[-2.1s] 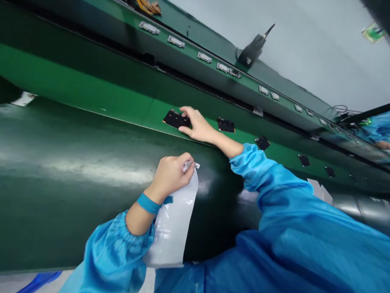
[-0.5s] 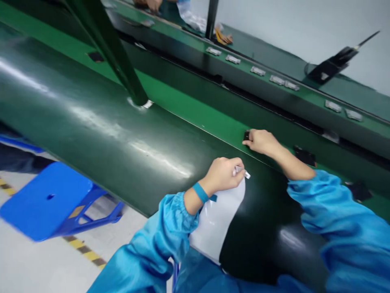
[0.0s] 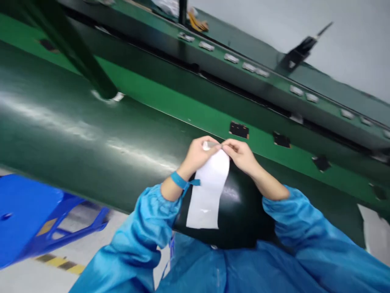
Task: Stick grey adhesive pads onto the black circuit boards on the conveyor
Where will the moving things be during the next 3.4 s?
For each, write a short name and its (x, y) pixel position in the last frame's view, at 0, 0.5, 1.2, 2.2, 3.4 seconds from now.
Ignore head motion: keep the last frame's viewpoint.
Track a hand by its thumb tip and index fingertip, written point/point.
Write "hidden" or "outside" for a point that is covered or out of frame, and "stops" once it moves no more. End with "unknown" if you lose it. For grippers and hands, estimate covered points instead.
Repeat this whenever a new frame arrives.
white glossy backing sheet: (208, 186) (212, 188) (210, 193) (211, 194) (199, 196)
left hand: (223, 149)/(220, 148) (221, 146)/(217, 148) (221, 149)/(219, 152) (227, 166)/(219, 165) (213, 153)/(210, 156)
right hand: (222, 149)/(223, 153) (230, 148)/(228, 146) (233, 133)/(237, 136) (113, 89)/(108, 81) (216, 116)/(216, 117)

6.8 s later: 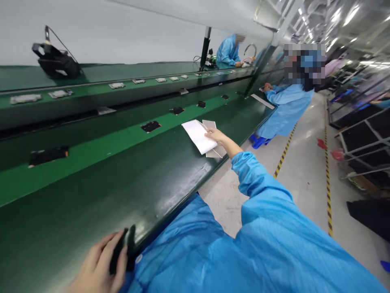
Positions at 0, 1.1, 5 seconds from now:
stack of grey adhesive pad sheets: (211, 142) hidden (204, 137)
right hand: (203, 135)/(203, 134) outside (198, 147)/(209, 139)

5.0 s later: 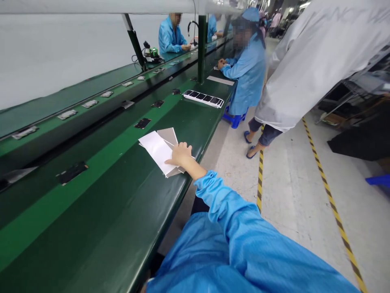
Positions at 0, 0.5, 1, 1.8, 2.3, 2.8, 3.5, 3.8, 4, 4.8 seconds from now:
white glossy backing sheet: (158, 151) (156, 161) (156, 158) (200, 140) (228, 97) (246, 45) (303, 36) (296, 49) (296, 45) (304, 36)
stack of grey adhesive pad sheets: (169, 148) (163, 159) (160, 163) (205, 146) (232, 101) (247, 47) (306, 38) (299, 51) (299, 47) (306, 38)
right hand: (166, 163)/(177, 148) (169, 173)/(172, 154) (163, 169)/(166, 161) (205, 139)/(201, 146) (251, 91)/(234, 117) (271, 73)/(262, 80) (340, 40)/(317, 57) (326, 51)/(309, 66) (326, 43)/(311, 60) (322, 38)/(313, 49)

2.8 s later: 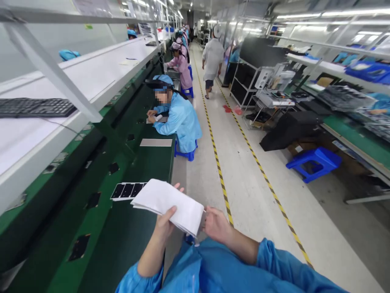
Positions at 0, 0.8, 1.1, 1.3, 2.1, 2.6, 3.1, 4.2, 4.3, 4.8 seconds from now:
white glossy backing sheet: (168, 206) (219, 149) (217, 146) (216, 136) (219, 108) (225, 99) (217, 88) (202, 79) (199, 79) (187, 86)
stack of grey adhesive pad sheets: (170, 211) (221, 152) (219, 148) (218, 139) (221, 111) (226, 101) (219, 90) (203, 80) (201, 80) (189, 87)
left hand: (178, 206)/(176, 189) (237, 148)/(223, 145) unknown
right hand: (206, 207)/(200, 209) (247, 151)/(236, 154) (240, 147)/(233, 149) (238, 136)/(232, 138) (233, 109)/(230, 114) (236, 101)/(237, 105) (228, 86)/(227, 92) (208, 77)/(209, 80) (206, 77)/(206, 80) (194, 83)/(194, 87)

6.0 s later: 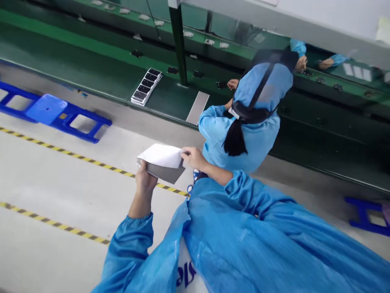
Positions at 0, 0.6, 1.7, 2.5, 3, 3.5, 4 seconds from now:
white glossy backing sheet: (162, 155) (183, 76) (183, 77) (175, 87) (173, 88) (177, 93) (170, 102)
stack of grey adhesive pad sheets: (163, 168) (167, 114) (193, 95) stops
left hand: (143, 159)/(151, 156) (164, 102)/(163, 100) (186, 72)/(187, 75) (182, 79)/(179, 82) (180, 80)/(177, 83) (180, 84)/(178, 88) (178, 95)/(176, 99)
right hand: (181, 155)/(183, 157) (188, 74)/(189, 70) (194, 75)/(201, 79) (185, 85)/(183, 85) (183, 85)/(182, 80) (193, 83)/(192, 79) (199, 81)/(197, 78)

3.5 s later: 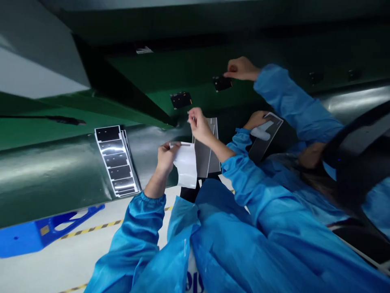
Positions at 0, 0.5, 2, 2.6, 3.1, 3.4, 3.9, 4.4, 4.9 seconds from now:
white glossy backing sheet: (186, 164) (178, 171) (180, 171) (180, 171) (181, 171) (181, 173) (183, 172) (190, 176) (199, 187)
left hand: (181, 146)/(178, 149) (179, 151)/(177, 154) (179, 151)/(178, 152) (180, 151)/(178, 152) (180, 151)/(178, 152) (180, 151)/(178, 152) (179, 152)/(176, 153) (193, 161)/(187, 160) (203, 178)/(193, 175)
right hand: (190, 121)/(186, 114) (185, 95)/(180, 92) (202, 93)/(200, 86) (208, 96)/(208, 98) (213, 95)/(213, 96) (219, 96)/(218, 85) (228, 87)/(227, 88) (193, 156)/(195, 158) (198, 175)/(201, 171)

